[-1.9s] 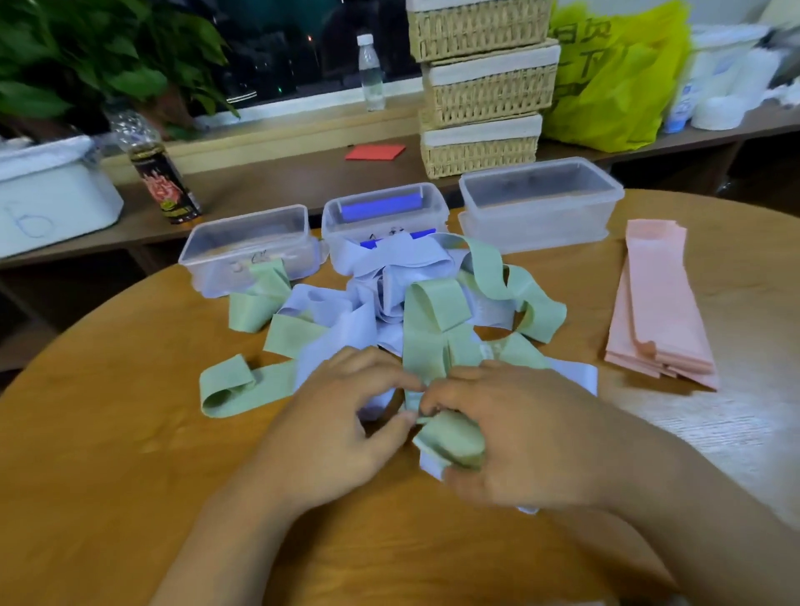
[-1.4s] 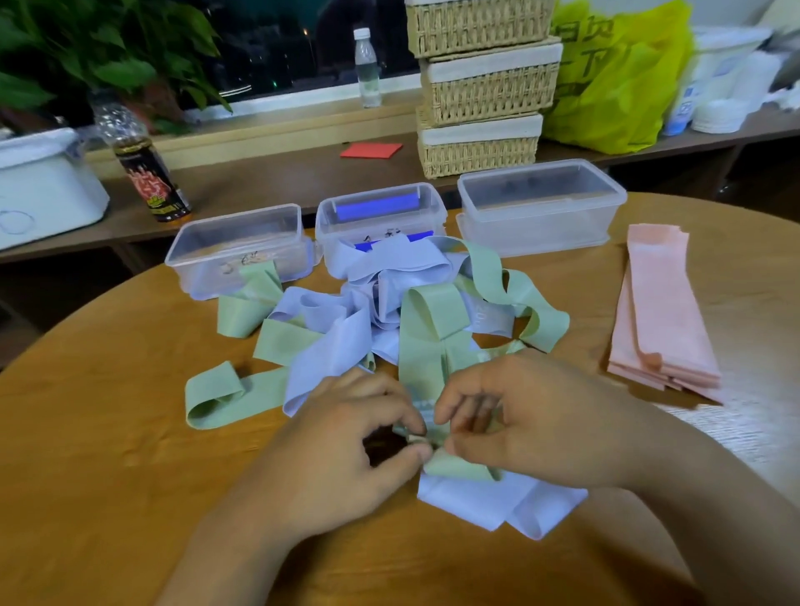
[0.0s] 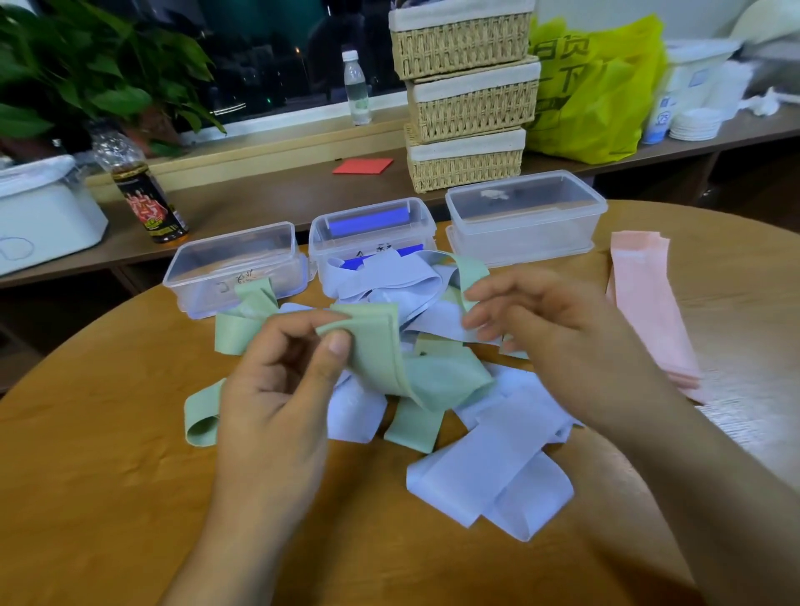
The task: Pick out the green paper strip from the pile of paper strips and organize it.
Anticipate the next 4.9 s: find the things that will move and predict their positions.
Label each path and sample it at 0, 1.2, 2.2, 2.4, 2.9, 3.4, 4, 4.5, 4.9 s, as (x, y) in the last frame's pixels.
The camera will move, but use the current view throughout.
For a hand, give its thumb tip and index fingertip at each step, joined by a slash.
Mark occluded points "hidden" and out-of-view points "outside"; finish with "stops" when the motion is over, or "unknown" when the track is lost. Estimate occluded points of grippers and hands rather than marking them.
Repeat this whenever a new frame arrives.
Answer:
bunch of green strips: (388, 356) (395, 393) (371, 371) (340, 358) (217, 353) outside hidden hidden outside
left hand: (341, 340)/(347, 332) (364, 361)/(379, 345) (339, 337)/(350, 321) (319, 325)/(309, 305) (180, 298)/(198, 259) outside outside outside outside
right hand: (508, 307)/(474, 299) (480, 368)/(465, 319) (394, 343)/(367, 322) (375, 380)/(349, 346) (272, 431)/(288, 401) outside outside outside outside

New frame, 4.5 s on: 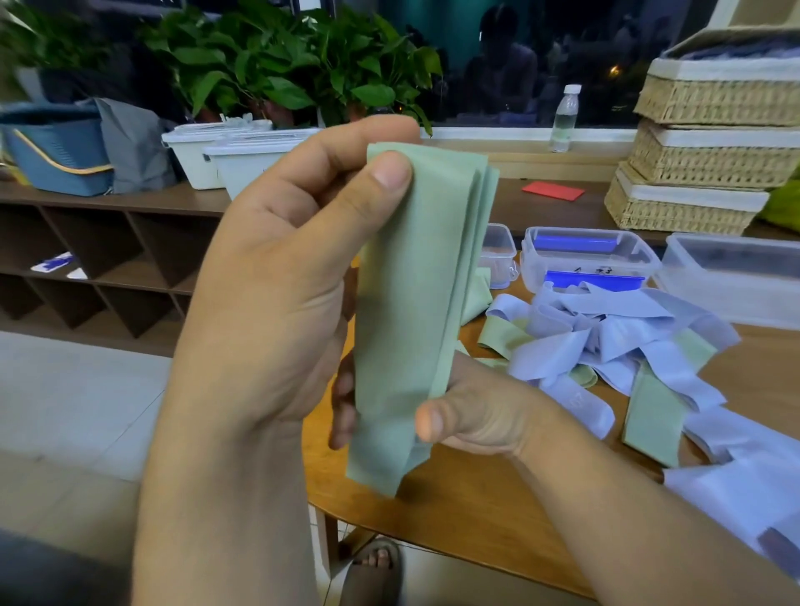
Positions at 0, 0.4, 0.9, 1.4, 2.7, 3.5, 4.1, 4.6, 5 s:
bunch of green strips: (415, 312) (402, 342) (368, 347) (374, 311) (331, 293) stops
green strip: (462, 364) (462, 364) (462, 364) (462, 364) (471, 372) (478, 341) (478, 353) (446, 335) (451, 350)
left hand: (397, 180)/(411, 153) (355, 196)/(362, 176) (277, 260)/(277, 253) (305, 268)/(302, 267) (446, 331)/(430, 316) (462, 332)/(462, 308) (414, 295)/(434, 311) (386, 298)/(391, 299) (379, 305)/(381, 293)
right hand: (395, 410)/(330, 381) (377, 409)/(342, 416) (425, 397)/(417, 373) (426, 328)/(418, 314) (489, 335)/(487, 306) (471, 325)/(478, 282) (500, 303)/(496, 298) (483, 354)/(469, 332) (472, 334)/(469, 322)

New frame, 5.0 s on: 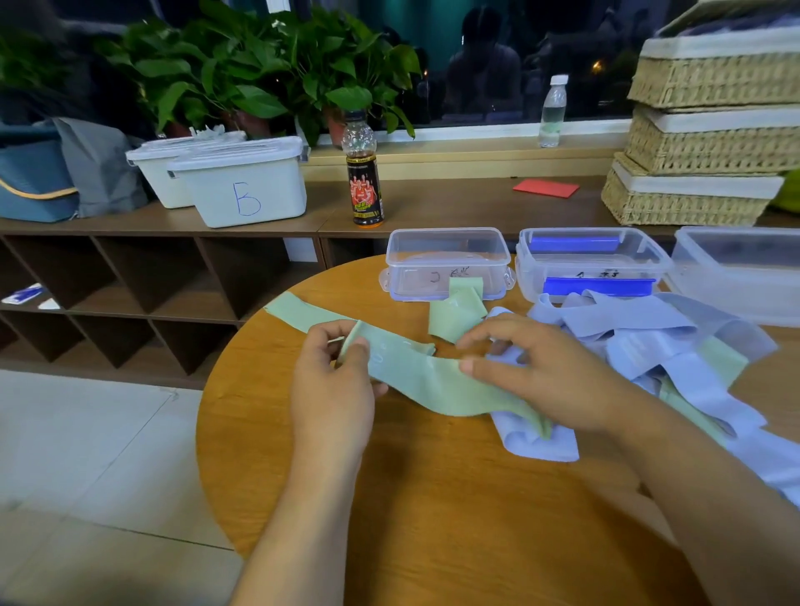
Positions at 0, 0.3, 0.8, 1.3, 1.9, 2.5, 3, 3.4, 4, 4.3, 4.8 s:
green strip: (440, 381) (453, 381) (471, 402) (484, 421) (433, 397) (423, 383) (470, 437) (428, 404) (255, 422) (261, 440) (367, 357)
green strip: (456, 311) (449, 312) (502, 239) (459, 359) (429, 397) (418, 385) hidden hidden hidden hidden hidden
left hand: (354, 333)/(355, 319) (373, 323)/(377, 310) (393, 316)/(408, 301) (338, 294)/(389, 300) (356, 334)/(374, 314) (352, 321)/(367, 308) (402, 302)/(413, 293) (329, 273)/(342, 252) (169, 194)/(198, 161) (177, 222)/(201, 191) (244, 266)/(257, 237)
right hand: (464, 362)/(460, 347) (459, 329)/(462, 312) (496, 228)/(474, 185) (489, 340)/(432, 300) (510, 418)/(474, 390) (488, 434)/(473, 437) (405, 311)/(404, 300) (379, 359)/(373, 357) (296, 487)/(255, 439) (306, 511)/(265, 466) (448, 406)/(432, 344)

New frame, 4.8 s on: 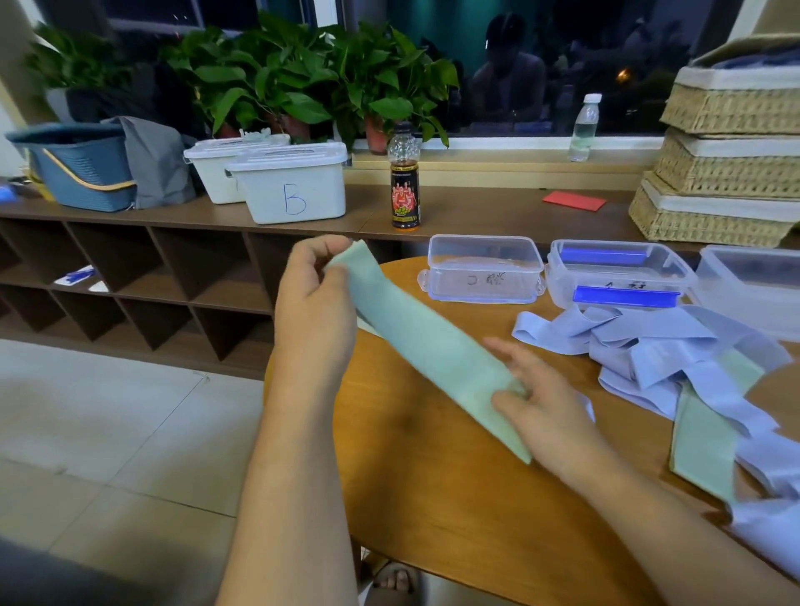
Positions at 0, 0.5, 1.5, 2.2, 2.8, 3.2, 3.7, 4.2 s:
green strip: (431, 346) (396, 298) (390, 317) stops
green strip: (705, 437) (705, 437) (705, 437) outside (727, 357) (712, 367) (593, 393) (582, 412)
green strip: hidden hidden hidden (716, 329) (716, 329) (716, 329) (716, 329) (674, 324)
left hand: (333, 264)/(348, 241) (316, 258)/(314, 245) (506, 325)/(512, 328) (717, 419)/(713, 428) (593, 286)/(623, 300) (522, 286)/(548, 297) (455, 304)/(468, 317) (488, 317)/(499, 330)
right hand: (493, 394)/(481, 339) (454, 313)/(456, 306) (628, 364)/(625, 375) (757, 407)/(743, 398) (717, 428)/(730, 442) (724, 407)/(710, 402) (663, 441)/(644, 422) (685, 319)/(666, 318)

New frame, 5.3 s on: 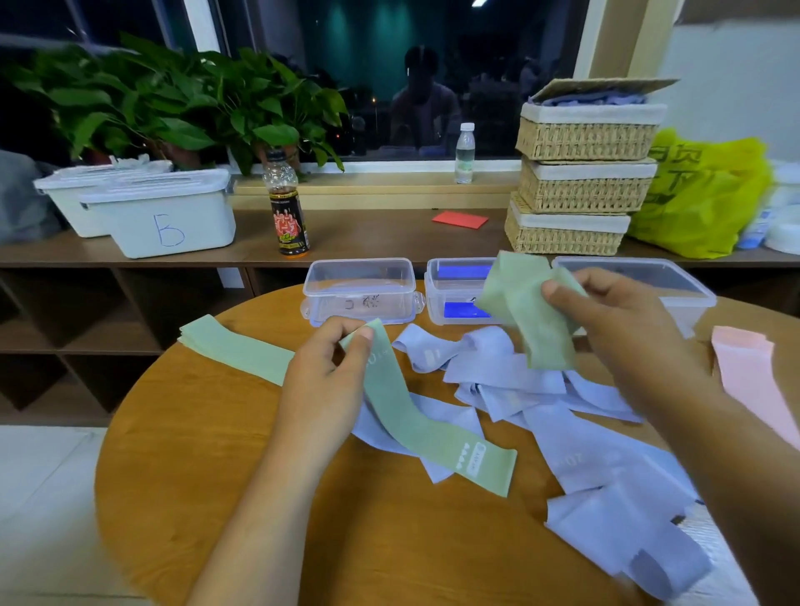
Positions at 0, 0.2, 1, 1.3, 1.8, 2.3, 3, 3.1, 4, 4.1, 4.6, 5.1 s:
green strip: (419, 429) (424, 433) (442, 437) (447, 440) (492, 461) (495, 467) (509, 472) (514, 452) (456, 407) (458, 405) (438, 422) (392, 413)
green strip: (528, 304) (497, 406) (505, 419) (505, 409) (514, 413) (500, 384) (516, 377) (519, 388) (423, 375) (427, 375) (438, 416) (392, 413)
left hand: (363, 327)/(377, 342) (382, 337)/(396, 352) (408, 353)/(416, 366) (410, 349)/(421, 364) (490, 355)/(501, 360) (498, 358)/(507, 346) (525, 392)/(541, 375) (519, 388)/(540, 372) (386, 289)/(418, 296) (401, 287)/(434, 293) (399, 269)/(441, 272) (348, 269)/(384, 277)
right hand: (547, 288)/(547, 302) (505, 371)/(507, 373) (523, 493)/(498, 457) (533, 406)/(520, 385) (529, 379)/(520, 364) (519, 387)/(521, 360) (522, 385)/(542, 337) (522, 373)/(548, 335) (450, 447)/(433, 423) (460, 428)/(444, 416) (445, 440)/(407, 443) (390, 522)/(379, 462)

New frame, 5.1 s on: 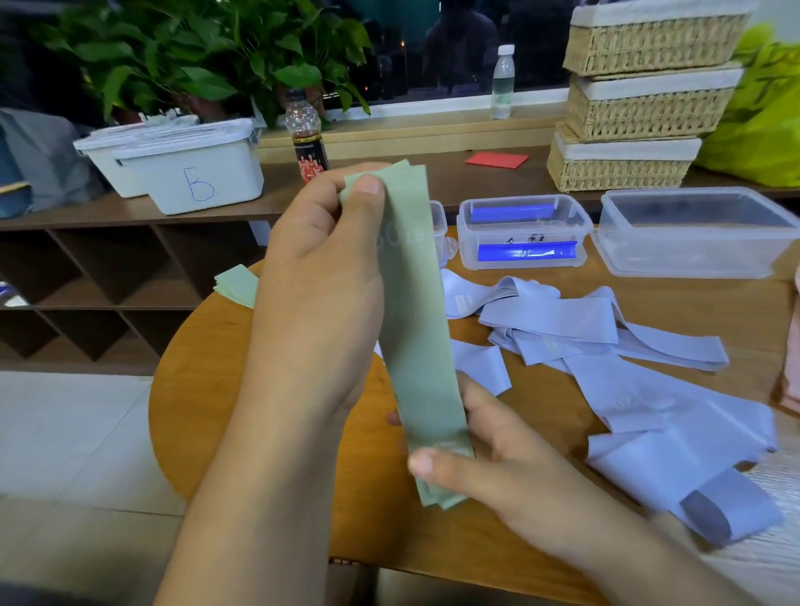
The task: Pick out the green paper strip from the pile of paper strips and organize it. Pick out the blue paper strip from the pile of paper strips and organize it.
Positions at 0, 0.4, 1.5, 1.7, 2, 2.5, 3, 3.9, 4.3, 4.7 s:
green strip: (415, 337) (408, 368) (407, 436) (396, 417) (303, 305) (290, 299) (311, 300) stops
green strip: (415, 337) (408, 368) (407, 436) (396, 417) (303, 305) (290, 299) (311, 300) stops
blue strip: (675, 472) (675, 472) hidden hidden hidden hidden hidden (719, 491) (693, 476) (662, 461)
left hand: (364, 182)/(404, 189) (308, 244)/(323, 232) (303, 394)/(311, 381) (288, 371)/(295, 358) (220, 263)/(213, 254) (236, 262)/(228, 253) (293, 270)/(295, 275) (496, 357)/(470, 365) (508, 382)/(482, 369) (480, 380)/(501, 350)
right hand: (416, 452)/(405, 395) (443, 419)/(430, 403) (511, 448)/(509, 423) (526, 422)/(509, 401) (412, 316)/(398, 321) (337, 298)/(332, 307) (401, 275)/(384, 270) (642, 443)/(623, 407) (632, 401)/(631, 399) (617, 375)/(611, 367)

